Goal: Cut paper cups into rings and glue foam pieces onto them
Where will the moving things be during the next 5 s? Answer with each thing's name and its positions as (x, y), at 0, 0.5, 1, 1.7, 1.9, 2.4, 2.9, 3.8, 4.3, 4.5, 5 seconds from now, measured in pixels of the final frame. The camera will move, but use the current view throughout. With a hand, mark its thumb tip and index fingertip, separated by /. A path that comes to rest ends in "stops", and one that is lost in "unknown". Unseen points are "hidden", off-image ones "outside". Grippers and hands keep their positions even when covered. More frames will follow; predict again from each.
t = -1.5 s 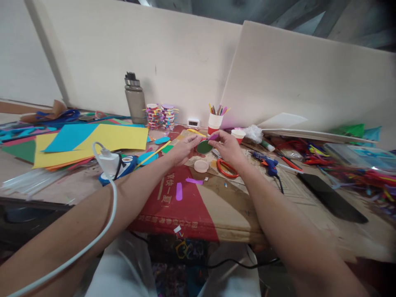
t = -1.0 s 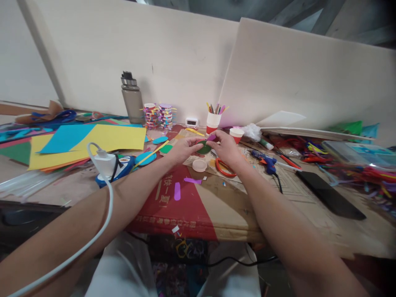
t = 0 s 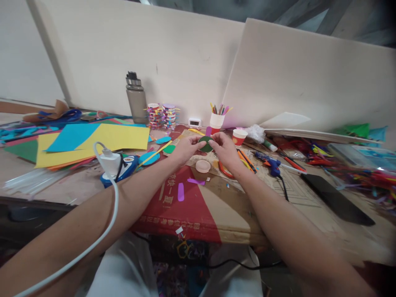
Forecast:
dark green foam disc: (205, 144) (210, 148) (209, 149) (206, 147) (204, 145) (205, 146) (189, 135) (189, 132) (197, 135) (200, 137) (201, 138)
purple foam strip: (209, 131) (214, 135) (214, 136) (210, 134) (206, 132) (207, 133) (184, 124) (183, 121) (191, 124) (195, 125) (196, 126)
purple foam strip: (196, 181) (196, 181) (196, 181) (196, 181) (196, 181) (196, 181) (196, 181) (193, 185) (205, 146) stops
left hand: (211, 143)/(209, 143) (214, 148)/(214, 145) (212, 153)/(215, 150) (214, 148)/(210, 148) (211, 146)/(210, 145) (208, 147)/(209, 147) (189, 136)/(189, 134) (189, 133)/(188, 130) (199, 136)/(198, 134) (202, 137)/(201, 136) (205, 142)/(202, 139)
right hand: (210, 141)/(211, 141) (212, 139)/(213, 141) (212, 140)/(213, 142) (207, 145)/(209, 146) (207, 143)/(207, 144) (207, 145)/(208, 144) (197, 172)/(196, 174) (200, 187)/(199, 187) (204, 147)/(209, 146) stops

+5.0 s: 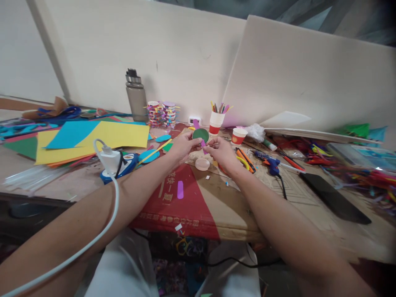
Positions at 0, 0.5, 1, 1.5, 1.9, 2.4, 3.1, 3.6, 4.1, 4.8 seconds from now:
dark green foam disc: (200, 137) (193, 137) (195, 138) (200, 139) (198, 138) (200, 138) (190, 137) (192, 139) stops
purple foam strip: (196, 125) (187, 127) (191, 127) (198, 128) (193, 128) (194, 127) (183, 127) (187, 129) (191, 130) (190, 130)
purple foam strip: (204, 147) (205, 149) (210, 143) (209, 143) (209, 140) (205, 145) (204, 151) (206, 158) stops
blue hot glue gun: (271, 163) (271, 163) (271, 163) (271, 163) (271, 163) (271, 163) (271, 163) (271, 163) (276, 156) (283, 147)
left hand: (204, 140)/(202, 138) (195, 138)/(193, 136) (197, 139)/(196, 137) (205, 144)/(204, 139) (199, 139)/(199, 136) (205, 139)/(202, 137) (191, 136)/(192, 135) (195, 139)/(193, 138) stops
right hand: (202, 148)/(209, 146) (207, 150)/(209, 151) (210, 146)/(210, 147) (208, 143)/(210, 142) (209, 144)/(209, 142) (204, 149)/(210, 143) (207, 151)/(208, 153) (227, 143)/(228, 142) unknown

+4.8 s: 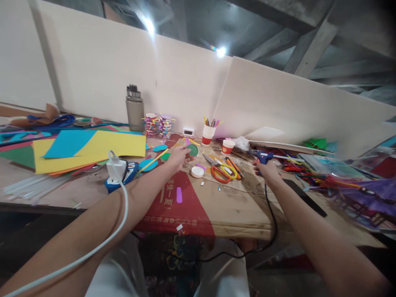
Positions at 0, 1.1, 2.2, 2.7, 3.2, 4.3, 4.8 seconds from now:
blue hot glue gun: (264, 157) (213, 149) (213, 149) (213, 149) (214, 150) (261, 155) (255, 163)
left hand: (192, 150)/(191, 149) (189, 143)/(188, 143) (190, 143)/(190, 144) (190, 143)/(189, 144) (192, 145)/(192, 146) stops
right hand: (254, 166)/(257, 162) (209, 158)/(209, 150) (210, 159)/(209, 149) (210, 159)/(210, 150) (210, 158)/(210, 150) (253, 160)/(256, 161) (252, 167)/(251, 168)

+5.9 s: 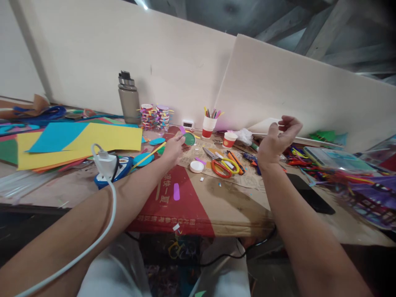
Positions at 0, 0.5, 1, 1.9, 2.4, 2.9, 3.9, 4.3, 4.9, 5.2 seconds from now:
dark green foam disc: (189, 139) (169, 116) (186, 136) (187, 139) (189, 139) (194, 139) (191, 141) stops
purple foam strip: (183, 130) (159, 114) (179, 127) (181, 130) (183, 129) (187, 130) (184, 132) stops
purple foam strip: (200, 161) (200, 161) (200, 161) (198, 159) (205, 143) (200, 147) (198, 149) stops
left hand: (187, 138)/(188, 138) (165, 120)/(168, 115) (185, 133)/(184, 134) (186, 137)/(186, 138) (187, 136)/(187, 137) (193, 136)/(192, 138) (196, 143)/(192, 140) stops
right hand: (275, 128)/(282, 117) (258, 135)/(255, 129) (203, 160)/(202, 159) (198, 160)/(200, 160) (203, 143)/(205, 148) (199, 147)/(202, 153) (198, 145)/(200, 153) (195, 151)/(198, 156) (200, 144)/(199, 152) (195, 150)/(196, 153)

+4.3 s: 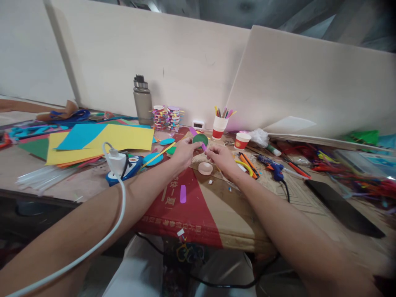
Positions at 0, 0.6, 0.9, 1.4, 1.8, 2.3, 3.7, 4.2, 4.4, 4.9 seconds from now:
dark green foam disc: (200, 141) (199, 142) (200, 141) (202, 143) (201, 142) (200, 143) (203, 147) (205, 149) stops
purple foam strip: (193, 131) (192, 132) (193, 132) (195, 135) (194, 134) (195, 134) (206, 135) (210, 137) (210, 137) (213, 141)
purple foam strip: (205, 149) (205, 151) (206, 151) (207, 151) (205, 151) (204, 155) (201, 156) (201, 160) stops
left hand: (204, 143)/(200, 140) (205, 144)/(200, 140) (206, 145)/(202, 141) (209, 147)/(204, 143) (206, 147)/(204, 142) (205, 149)/(202, 141) (200, 132)/(211, 143) (201, 133)/(214, 147) (200, 132)/(212, 149) (204, 135)/(212, 154)
right hand: (204, 151)/(207, 156) (210, 144)/(208, 153) (204, 150)/(205, 153) (205, 150)/(208, 155) (203, 151)/(206, 155) (203, 151)/(205, 154) (211, 145)/(215, 141) (203, 153)/(210, 142) (204, 153)/(209, 143) (207, 150)/(212, 145)

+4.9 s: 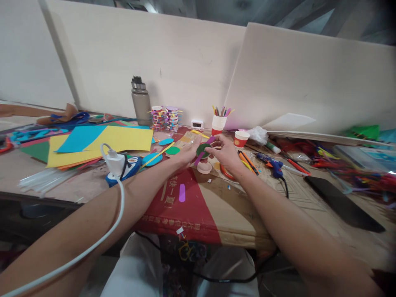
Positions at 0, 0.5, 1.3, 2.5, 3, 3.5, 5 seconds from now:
dark green foam disc: (203, 150) (201, 147) (205, 168) stops
purple foam strip: (211, 140) (210, 146) (208, 155) (207, 159) stops
purple foam strip: (199, 158) (200, 151) (204, 174) stops
blue hot glue gun: (275, 165) (275, 165) (275, 165) hidden (266, 132) hidden (214, 142)
paper cup piece with lilac top: hidden (200, 153) (193, 145) (196, 143) (195, 141) (190, 140) (195, 141)
left hand: (202, 134)/(211, 153) (201, 134)/(208, 150) (188, 130)/(199, 141) (191, 130)/(203, 140) (187, 130)/(201, 137) (180, 130)/(196, 135) (187, 129)/(201, 135)
right hand: (205, 149)/(210, 144) (206, 152)/(210, 150) (207, 162)/(208, 160) unknown

